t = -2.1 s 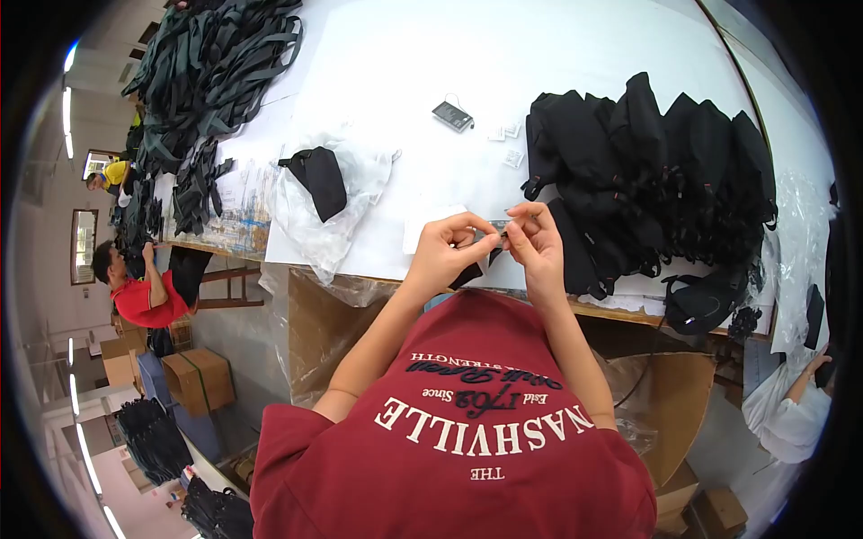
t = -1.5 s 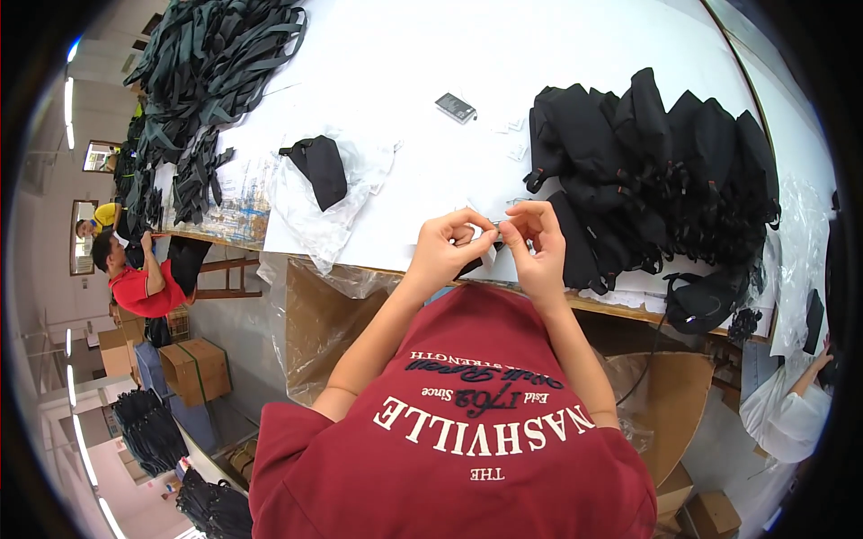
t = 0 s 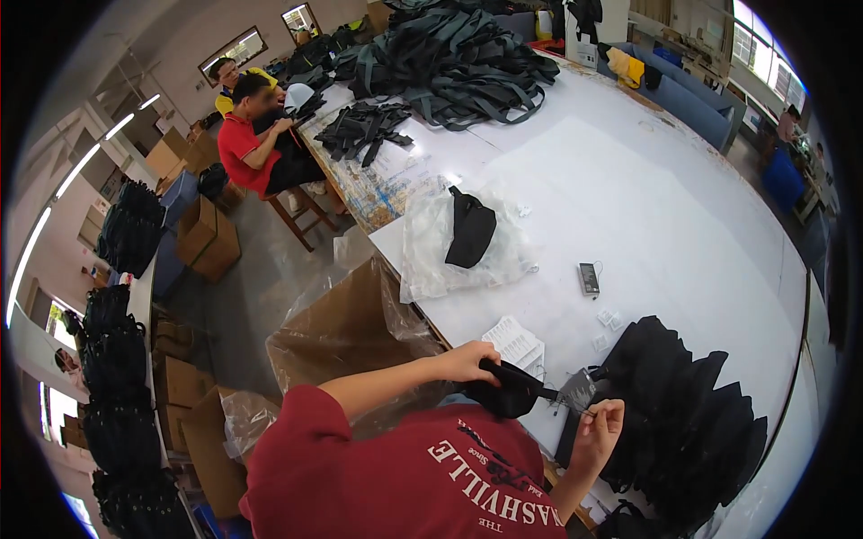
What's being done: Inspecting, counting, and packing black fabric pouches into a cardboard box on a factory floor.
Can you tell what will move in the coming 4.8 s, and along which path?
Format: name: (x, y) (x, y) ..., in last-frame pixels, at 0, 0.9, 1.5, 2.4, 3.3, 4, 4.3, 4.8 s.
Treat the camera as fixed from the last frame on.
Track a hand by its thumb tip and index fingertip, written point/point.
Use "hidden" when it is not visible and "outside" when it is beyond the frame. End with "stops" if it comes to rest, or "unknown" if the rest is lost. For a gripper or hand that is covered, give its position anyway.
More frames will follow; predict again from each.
black fabric pouch: (504, 389) (495, 401) (477, 370) (510, 402) (541, 415) (572, 400) (588, 380) (574, 349)
dark hang tag: (577, 391) (537, 386) (565, 378) (598, 366) hidden hidden hidden hidden
left hand: (495, 386)/(494, 371) (475, 405)/(470, 396) (470, 371)/(469, 367) (495, 397)/(493, 386) (533, 415)/(537, 406) (599, 331)/(598, 327) (587, 365)/(598, 353) (568, 344)/(573, 344)
right hand: (601, 408)/(606, 409) (547, 391)/(553, 353) (501, 420)/(516, 397) (605, 366)/(590, 377) (547, 413)/(551, 420) (571, 429)/(578, 434) (583, 407)/(589, 414) (592, 397)/(594, 396)

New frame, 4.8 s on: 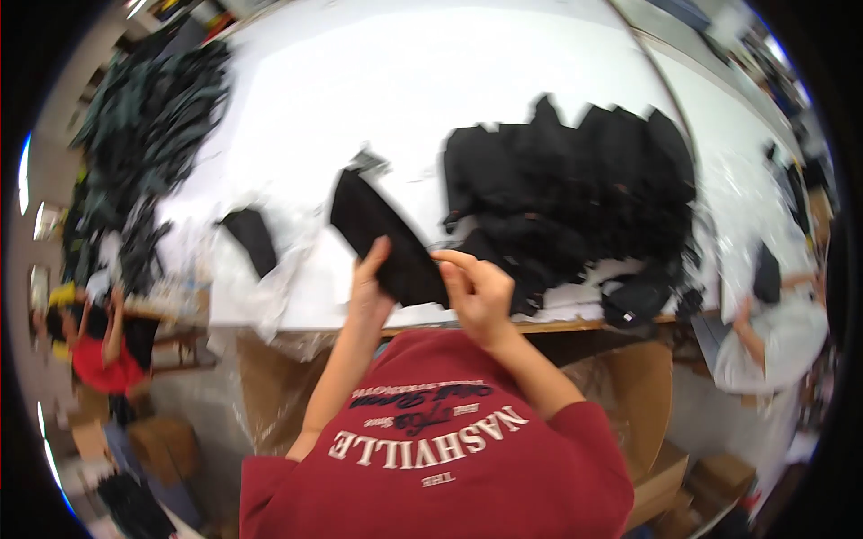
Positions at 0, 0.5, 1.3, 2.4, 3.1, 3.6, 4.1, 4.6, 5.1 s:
black fabric pouch: (386, 243) (448, 264) (383, 229) (335, 240) (345, 209) (380, 177) stops
black fabric pouch: hidden hidden hidden (456, 168) (468, 155) (446, 161) (398, 189) stops
black fabric pouch: hidden hidden hidden hidden hidden hidden (452, 186) (454, 191) (415, 188)
left hand: (381, 242)/(389, 235) (446, 270)/(443, 247) (376, 223)/(384, 217) (333, 241)/(326, 236) (343, 207)/(333, 200) (392, 194)/(369, 167) (404, 194)/(365, 167) (398, 203)/(375, 165) (407, 188)/(377, 159)
right hand: (442, 263)/(445, 259) (483, 217)/(483, 199) (436, 271)/(439, 254) (381, 204)/(381, 187) (441, 181)/(436, 169) (445, 169)/(450, 160) (397, 216)/(388, 230) (446, 217)/(473, 192) (413, 229)/(422, 185)

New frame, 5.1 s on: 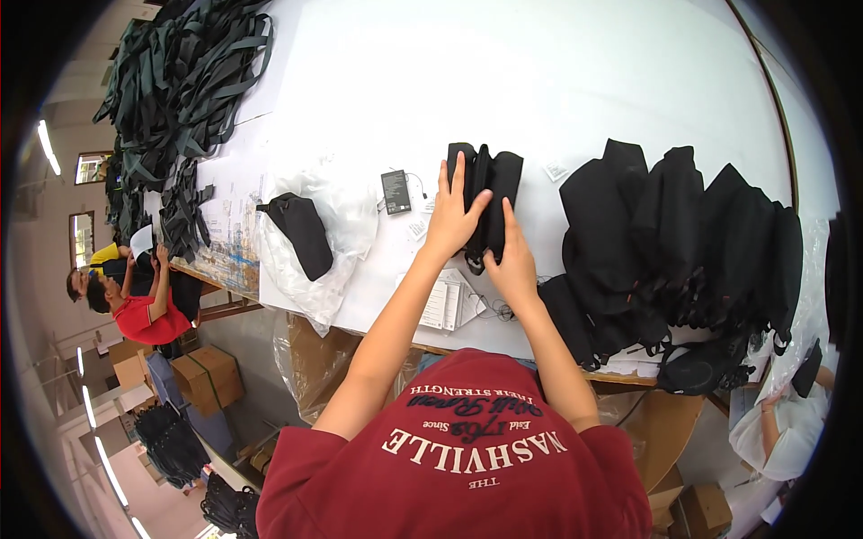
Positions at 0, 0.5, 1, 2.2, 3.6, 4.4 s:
black fabric pouch: (480, 195) (467, 187) (466, 186) (473, 174) (479, 173) (469, 175)
black fabric pouch: (503, 199) (487, 200) (486, 199) (492, 191) (498, 192) (487, 193)
black fabric pouch: (596, 220) (596, 220) (596, 216) (507, 200) (514, 202) (505, 201)
black fabric pouch: hidden hidden hidden (618, 192) (618, 192) (593, 181)
left hand: (493, 199)/(459, 154) (480, 202)/(446, 152) (476, 201)/(443, 151) (509, 200)/(474, 159) (506, 198)/(482, 159) (494, 198)/(472, 160)
right hand: (493, 249)/(512, 200) (501, 241)/(512, 215) (593, 257)/(601, 205) (515, 224)/(527, 198) (550, 168)/(553, 148) (599, 212)/(610, 195)

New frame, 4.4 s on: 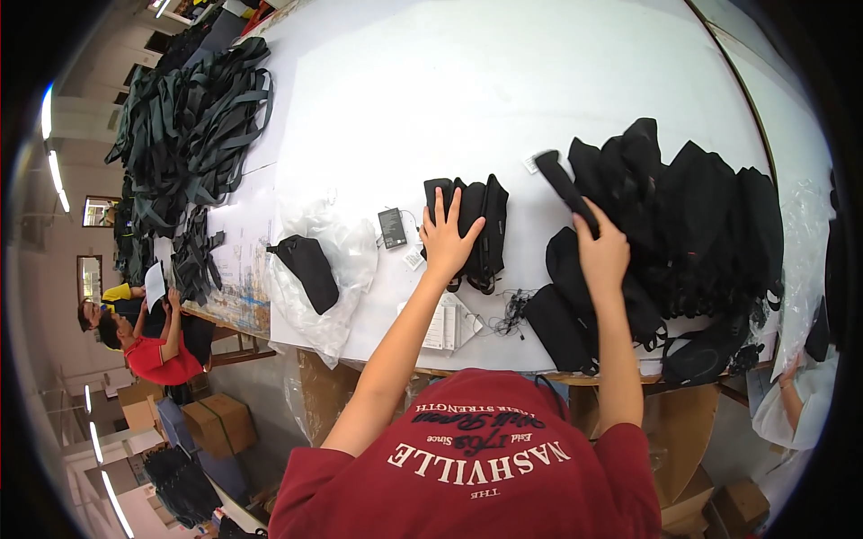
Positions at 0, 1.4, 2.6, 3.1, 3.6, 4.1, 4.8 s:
black fabric pouch: (458, 205) (456, 204) (456, 225) (441, 213) hidden hidden hidden
black fabric pouch: (476, 220) (472, 216) (470, 228) (454, 217) hidden hidden hidden
black fabric pouch: (495, 226) (484, 219) (489, 228) (471, 221) hidden hidden hidden
black fabric pouch: (569, 193) (505, 220) (507, 223) (485, 212) hidden hidden hidden
black fabric pouch: (566, 267) (550, 243) (528, 208) (503, 204) (509, 202) (509, 208) (508, 216)
black fabric pouch: hidden (627, 147) (627, 147) (627, 147) (627, 147) (639, 146) (528, 214)
left hand: (483, 223)/(459, 190) (502, 233)/(456, 189) (456, 217)/(425, 195) (464, 218)/(413, 193) (500, 223)/(428, 193) unknown
right hand: (578, 219)/(586, 203) (560, 260)/(562, 242) (517, 228)/(526, 209) (479, 238)/(505, 204) (500, 238)/(516, 204) (628, 155)/(636, 137) (518, 235)/(523, 217)

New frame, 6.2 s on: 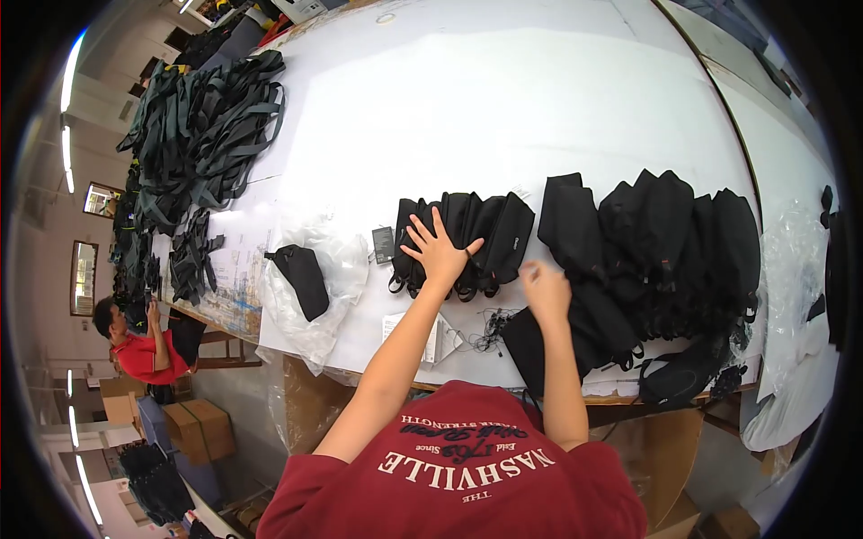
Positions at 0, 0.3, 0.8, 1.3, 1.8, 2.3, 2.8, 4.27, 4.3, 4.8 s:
black fabric pouch: (511, 239) (511, 239) (511, 239) (490, 240) hidden hidden hidden hidden hidden hidden
black fabric pouch: (570, 222) (574, 217) (590, 187) (512, 234) (512, 234) (498, 235) (539, 236) (525, 240) stops
black fabric pouch: hidden hidden (564, 230) (546, 234) (536, 207) (527, 243) (554, 227) (543, 232) stops
right hand: (522, 269)/(527, 259) (555, 247)/(556, 212) (582, 211)/(593, 207) (546, 268)/(548, 242) (518, 225)/(543, 204) (533, 261)/(545, 220) (536, 247)/(553, 232) (516, 248)/(538, 233) (518, 247)/(539, 233) (524, 246)/(536, 238)

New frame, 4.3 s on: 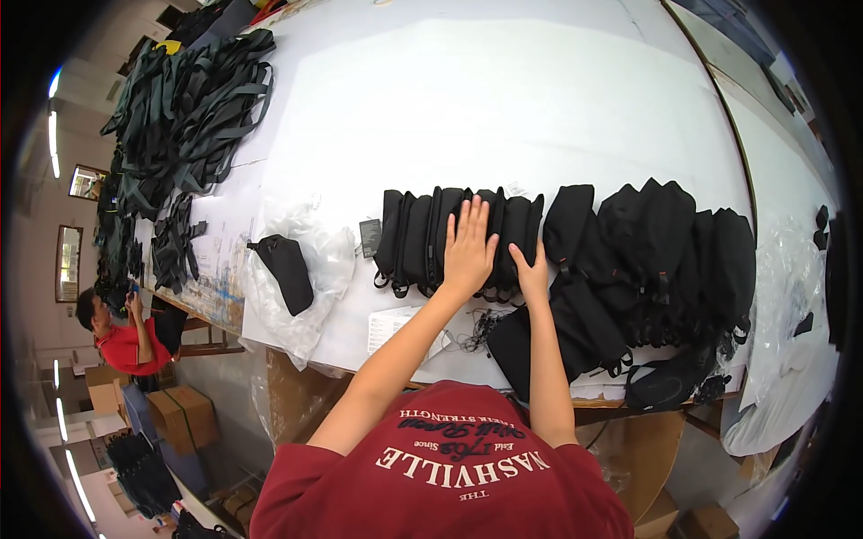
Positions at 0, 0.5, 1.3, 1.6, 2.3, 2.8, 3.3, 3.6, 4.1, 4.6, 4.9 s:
bunch of black fabric pouches: hidden hidden (458, 238) (465, 235) (478, 231) (504, 237) (416, 418) (324, 479) (340, 422) (401, 413) (404, 409)
left hand: (493, 239)/(478, 209) (511, 215)/(507, 187) (391, 220)/(379, 214) (407, 214)/(390, 213) (454, 231)/(424, 207) (479, 254)/(448, 222) (328, 495)/(314, 507) (299, 534)/outside (337, 441)/(335, 440) (393, 424)/(396, 427) (402, 422)/(399, 427)
right hand: (507, 246)/(527, 231) (513, 245)/(524, 236) (518, 246)/(532, 237) (517, 239)/(537, 228) (512, 241)/(533, 230) (532, 254)/(526, 250) (457, 311)/(448, 260) (332, 377)/(316, 330) (351, 408)/(355, 399) (405, 402)/(410, 393) (409, 395)/(404, 381)

